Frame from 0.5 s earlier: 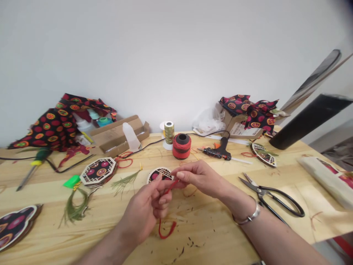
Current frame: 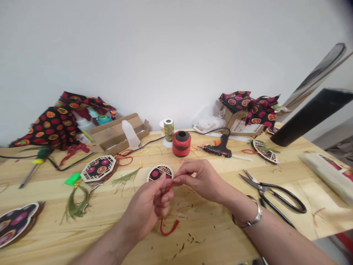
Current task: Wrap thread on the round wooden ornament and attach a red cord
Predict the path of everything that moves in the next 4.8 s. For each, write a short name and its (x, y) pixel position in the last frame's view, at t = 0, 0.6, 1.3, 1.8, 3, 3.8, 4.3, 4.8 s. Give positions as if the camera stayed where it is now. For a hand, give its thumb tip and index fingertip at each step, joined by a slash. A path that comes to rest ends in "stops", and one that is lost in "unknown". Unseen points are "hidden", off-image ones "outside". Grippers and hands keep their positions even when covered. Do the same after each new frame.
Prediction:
left hand: (170, 174)/(175, 187) (177, 182)/(177, 188) (170, 174)/(172, 179) (172, 176)/(172, 183) (171, 176)/(173, 185) (171, 178)/(172, 187) (174, 181)/(176, 186) (171, 178)/(174, 188)
right hand: (176, 178)/(173, 182) (178, 174)/(175, 180) (179, 175)/(178, 179) (183, 179)/(176, 184) (176, 176)/(175, 179) (179, 169)/(173, 177) (179, 175)/(176, 179) (173, 182)/(175, 177)

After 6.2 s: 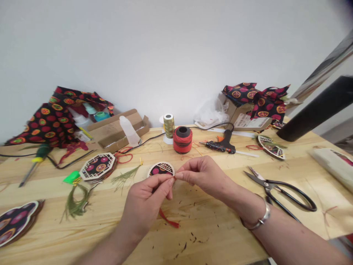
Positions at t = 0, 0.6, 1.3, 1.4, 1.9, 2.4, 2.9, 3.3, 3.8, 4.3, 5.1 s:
left hand: (172, 181)/(173, 194) (173, 177)/(173, 190) (173, 180)/(175, 186) (172, 178)/(174, 183) (169, 176)/(170, 186) (172, 176)/(173, 178) (175, 180)/(177, 180) (178, 187)/(180, 192) (175, 180)/(177, 182) (177, 181)/(180, 181) (178, 184)/(182, 180)
right hand: (175, 176)/(175, 179) (180, 173)/(176, 177) (179, 174)/(176, 178) (178, 174)/(176, 178) (178, 177)/(174, 180) (177, 181)/(176, 185) (183, 179)/(177, 185) (178, 175)/(177, 181) (180, 181)/(177, 180) (175, 179)/(177, 181) (176, 177)/(178, 184)

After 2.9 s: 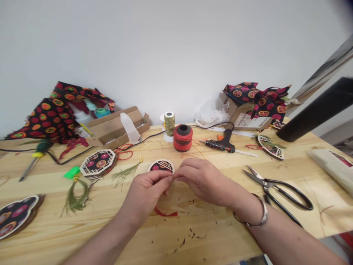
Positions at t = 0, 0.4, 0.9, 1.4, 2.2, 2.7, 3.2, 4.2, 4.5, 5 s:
left hand: (175, 177)/(177, 177) (178, 184)/(180, 189) (175, 177)/(176, 179) (177, 178)/(180, 178) (178, 181)/(182, 177) (173, 175)/(176, 179) (172, 172)/(175, 176) (173, 169)/(171, 176) (171, 170)/(171, 176) (172, 172)/(171, 176)
right hand: (183, 176)/(176, 181) (178, 173)/(177, 178) (180, 177)/(177, 177) (175, 176)/(177, 178) (176, 173)/(178, 181) (175, 168)/(172, 172) (176, 171)/(175, 175) (174, 180)/(169, 183) (175, 181)/(170, 186) (177, 184)/(174, 190)

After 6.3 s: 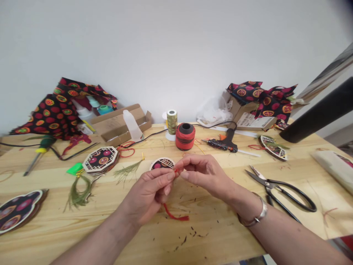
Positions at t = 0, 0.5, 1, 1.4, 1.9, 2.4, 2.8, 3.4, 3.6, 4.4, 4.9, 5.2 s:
red thread tassel: (165, 201) (166, 203) (165, 203) (164, 201) (162, 199) (161, 196) (162, 199) (163, 200) (161, 198) stops
right hand: (180, 175)/(175, 171) (178, 171)/(178, 174) (178, 170)/(177, 174) (178, 169)/(176, 174) (177, 170)/(176, 175) (178, 170)/(177, 172) (181, 166)/(180, 171) (179, 169)/(177, 172) (179, 169)/(178, 173) (182, 168)/(177, 173) (180, 171)/(174, 175) (178, 177)/(171, 180)

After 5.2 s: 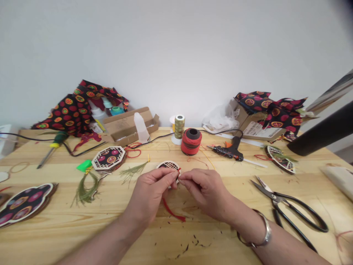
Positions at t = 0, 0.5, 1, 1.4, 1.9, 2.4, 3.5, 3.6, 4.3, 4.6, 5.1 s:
red thread tassel: (165, 199) (166, 201) (167, 202) (166, 200) (168, 203) (167, 199) (167, 203) (168, 205) stops
left hand: (177, 172)/(178, 179) (180, 173)/(179, 177) (180, 174)/(179, 177) (178, 171)/(177, 177) (182, 177)/(184, 182) (176, 170)/(176, 175) (188, 183)/(187, 187) (188, 187)/(188, 190) (183, 180)/(183, 181) stops
right hand: (184, 181)/(177, 184) (182, 186)/(176, 191) (181, 188)/(177, 195) (183, 178)/(183, 188) (184, 174)/(185, 180) (180, 178)/(174, 175) (190, 177)/(182, 182) (188, 176)/(183, 182) (186, 178)/(184, 179) stops

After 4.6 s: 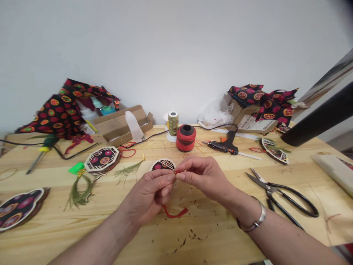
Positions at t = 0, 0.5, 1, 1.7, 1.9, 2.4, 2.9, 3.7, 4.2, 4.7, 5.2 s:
red thread tassel: (165, 202) (165, 202) (165, 201) (164, 198) (164, 198) stops
right hand: (177, 176)/(176, 174) (177, 174)/(178, 174) (178, 173)/(179, 177) (180, 171)/(179, 178) (180, 171)/(179, 178) (180, 171)/(179, 178) (177, 171)/(172, 165) (176, 176)/(172, 182) (178, 178)/(171, 182) (177, 180)/(176, 187) (177, 177)/(175, 184)

